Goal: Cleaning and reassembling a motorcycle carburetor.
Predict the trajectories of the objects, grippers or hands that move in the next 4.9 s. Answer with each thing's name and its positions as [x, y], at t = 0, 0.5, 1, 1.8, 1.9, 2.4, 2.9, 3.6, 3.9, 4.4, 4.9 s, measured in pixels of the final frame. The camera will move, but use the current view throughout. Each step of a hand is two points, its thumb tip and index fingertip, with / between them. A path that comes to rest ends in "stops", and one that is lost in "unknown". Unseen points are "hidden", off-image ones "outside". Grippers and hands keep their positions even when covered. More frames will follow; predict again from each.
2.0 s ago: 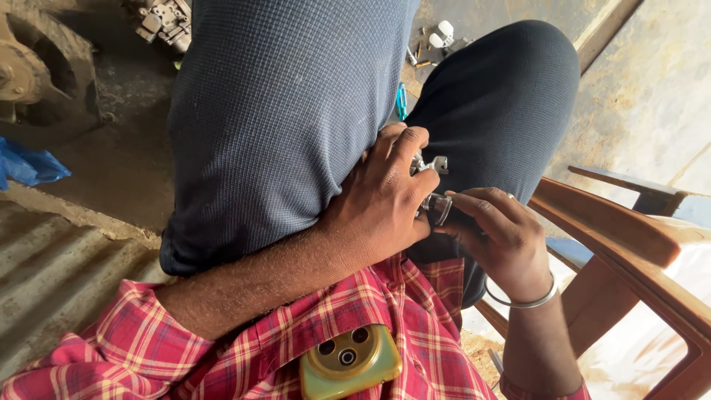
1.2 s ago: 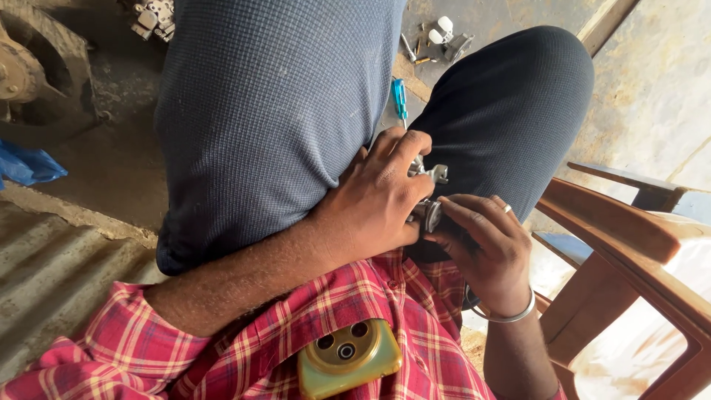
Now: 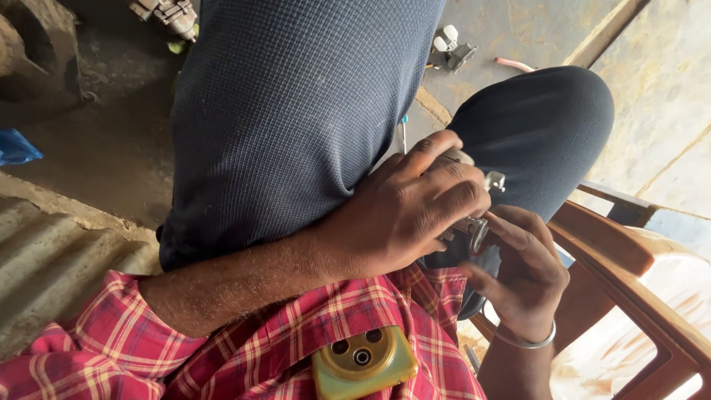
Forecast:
silver motorcycle carburetor: [458, 189] [490, 204] [488, 216] [494, 221] [489, 218] [453, 216] [433, 222] [501, 222] [466, 201] [487, 211] [484, 32]
round metal throttle cam: [478, 234] [494, 271] [509, 263] [500, 264] [495, 259] [478, 272] [450, 283] [460, 268] [448, 195] [473, 266] [380, 127]
left hand: [453, 241]/[482, 200] [481, 247]/[469, 243] [484, 283]/[486, 245] [486, 278]/[484, 250] [478, 272]/[481, 247] [448, 270]/[461, 263] [437, 303]/[447, 161] [490, 255]/[500, 152] [436, 167]/[446, 150] [489, 272]/[491, 146] [559, 115]/outside
right hand: [458, 267]/[486, 216] [472, 275]/[514, 255] [502, 294]/[538, 242] [479, 279]/[516, 242] [471, 276]/[511, 240] [474, 298]/[502, 205] [423, 283]/[442, 196] [475, 295]/[524, 249] [481, 245]/[502, 199] [463, 281]/[494, 248] [576, 69]/[590, 54]

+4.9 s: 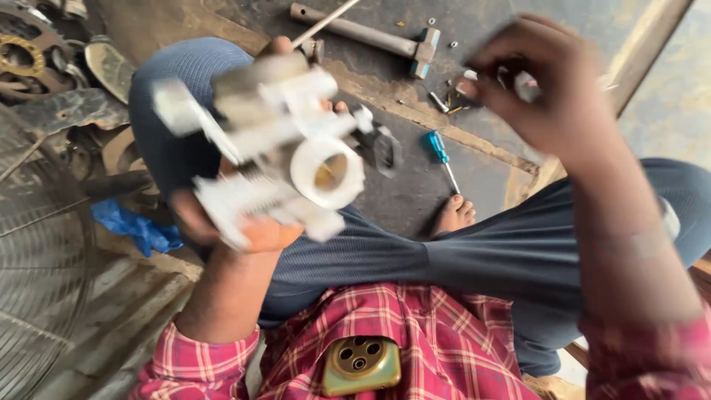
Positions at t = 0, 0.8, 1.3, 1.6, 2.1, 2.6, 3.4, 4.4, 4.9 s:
silver motorcycle carburetor: [278, 139] [365, 151] [389, 149] [394, 160] [384, 157] [373, 162] [407, 214] [399, 189] [388, 217]
blue-handled screwdriver: [444, 160] [482, 96] [513, 237] [513, 235] [493, 251] [482, 276] [471, 209] [467, 247] [490, 247]
round metal throttle cam: [222, 211] [399, 182] [417, 181] [413, 193] [403, 193] [395, 200] hidden [413, 231] [409, 265]
left hand: [286, 180]/[311, 98] [409, 193]/[333, 97] [421, 197]/[364, 100] [419, 203]/[373, 112] [411, 200]/[367, 110] [410, 199]/[337, 113] [413, 255]/[396, 172] [414, 251]/[392, 135] [393, 279]/[392, 170]
right hand: [461, 87]/[476, 68] [494, 88]/[496, 91] [542, 262]/[552, 247] [546, 260]/[553, 250] [511, 280]/[548, 259] [502, 285]/[527, 277] [453, 216]/[441, 212] [420, 262]/[415, 226] [452, 250]/[466, 228]

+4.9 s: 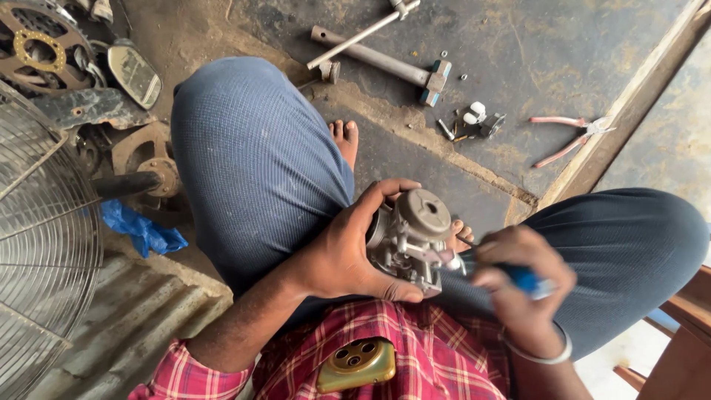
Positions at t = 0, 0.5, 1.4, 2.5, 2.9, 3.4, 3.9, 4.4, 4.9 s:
silver motorcycle carburetor: [411, 236] [413, 232] [413, 243] [415, 264] [408, 260] [410, 267] [409, 275] [405, 275] [404, 267]
blue-handled screwdriver: [505, 274] [535, 343] [521, 326] [508, 328] [506, 298] [512, 276] [488, 269] [507, 258] [579, 331]
round metal throttle cam: [428, 284] [427, 272] [418, 279] [418, 296] [416, 295] [413, 308] [407, 324] [403, 322] [410, 315]
left hand: [413, 297]/[416, 191] [421, 293]/[419, 184] [416, 298]/[422, 198] [413, 309]/[424, 229] [411, 305]/[408, 222] [409, 322]/[410, 228] [394, 327]/[414, 237] [391, 329]/[413, 237] [399, 324]/[401, 229]
right hand: [468, 274]/[483, 254] outside [634, 394]/[574, 379] [566, 347]/[526, 358] [593, 299]/[548, 319] [583, 251]/[549, 282] [548, 221]/[528, 259] [546, 215]/[534, 258] [593, 352]/[576, 355]

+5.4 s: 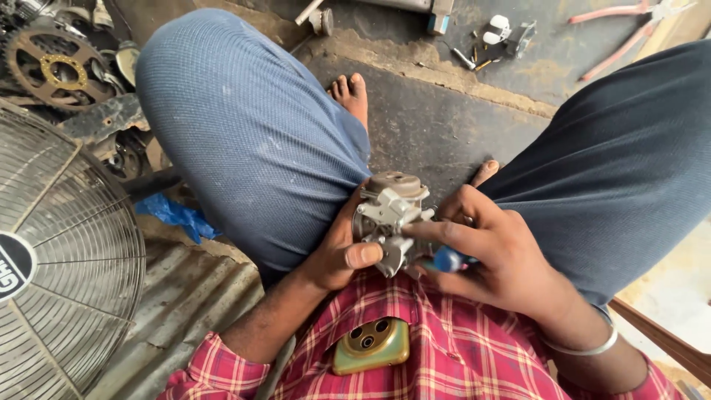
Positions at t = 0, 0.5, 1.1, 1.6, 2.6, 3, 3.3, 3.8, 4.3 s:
silver motorcycle carburetor: [391, 217] [381, 255] [301, 261] [317, 260] [317, 257] [318, 255] [321, 253] [329, 254] [328, 252]
blue-handled screwdriver: [455, 253] [455, 284] [369, 305] [380, 304] [382, 303] stops
round metal throttle cam: [391, 258] [407, 317] [307, 319] [295, 332] [287, 298] [300, 292] [298, 288] [291, 292] [300, 289]
left hand: [372, 256]/[402, 179] [388, 343]/[345, 182] [343, 341]/[279, 301] [305, 359]/[282, 296] [294, 319]/[279, 291] [315, 310]/[292, 291] [314, 308]/[293, 293] [274, 304]/[291, 287] [291, 301]/[302, 289]
right hand: [422, 277]/[412, 232] [427, 313]/[415, 280] [347, 322]/[324, 288] [343, 320]/[326, 290] [342, 321]/[322, 294] [343, 321]/[322, 295] [350, 314]/[317, 298] [353, 319]/[329, 297] [359, 312]/[323, 298]

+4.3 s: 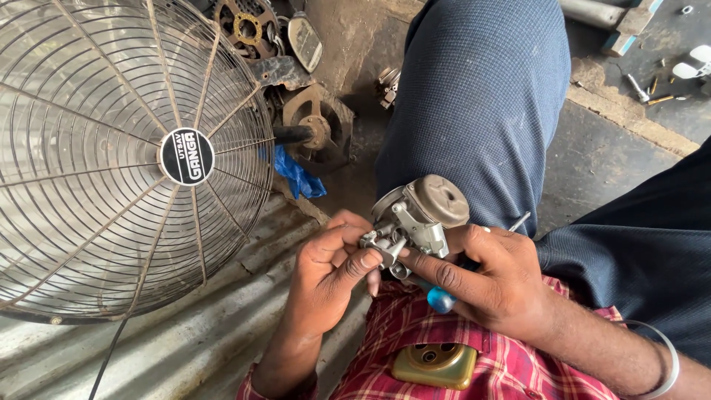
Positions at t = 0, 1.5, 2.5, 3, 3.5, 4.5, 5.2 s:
silver motorcycle carburetor: [420, 220] [421, 215] [419, 214] [418, 214] [412, 210] [411, 208] [434, 211]
blue-handled screwdriver: [460, 282] [453, 279] [455, 274] [455, 274] [451, 270] [454, 271] [484, 290]
round metal throttle cam: [382, 246] [397, 254] [401, 269] [401, 275] [395, 268] [386, 272] [408, 279]
left hand: [373, 251]/[382, 247] [395, 275]/[403, 220] [385, 294]/[425, 273] [401, 301]/[429, 284] [408, 285]/[422, 274] [381, 273]/[392, 272] [398, 286]/[414, 285]
right hand: [429, 285]/[406, 256] [425, 282]/[412, 254] [424, 278]/[412, 248] [421, 277]/[405, 244] [428, 270]/[408, 241] [417, 266]/[420, 240] [441, 287]/[457, 258]

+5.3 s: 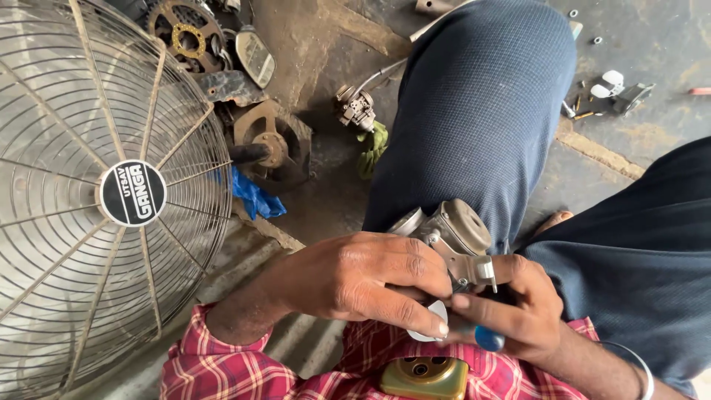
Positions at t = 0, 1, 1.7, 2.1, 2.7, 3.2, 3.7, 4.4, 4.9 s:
silver motorcycle carburetor: [444, 242] [450, 241] [434, 243] [429, 243] [439, 251] stops
blue-handled screwdriver: [493, 324] [473, 313] [479, 307] [498, 307] [552, 322] [554, 301] [519, 320] [499, 338] [525, 335]
round metal throttle cam: [430, 321] [419, 313] [421, 306] [463, 303] [539, 310] [559, 278] [497, 290] [489, 295] [499, 288]
left hand: [421, 326]/[437, 328] [417, 288]/[414, 267] [422, 299]/[407, 272] [452, 304]/[429, 264] [446, 322]/[450, 278] [450, 302]/[449, 275] [456, 305]/[456, 285] [455, 306]/[452, 282] [450, 304]/[451, 282]
right hand: [444, 336]/[462, 297] [431, 341]/[426, 286] [433, 338]/[429, 283] [463, 336]/[463, 275] [559, 341]/[544, 284] [586, 311]/[545, 261] [483, 309]/[507, 286] [472, 307]/[505, 298] [498, 299]/[509, 292]

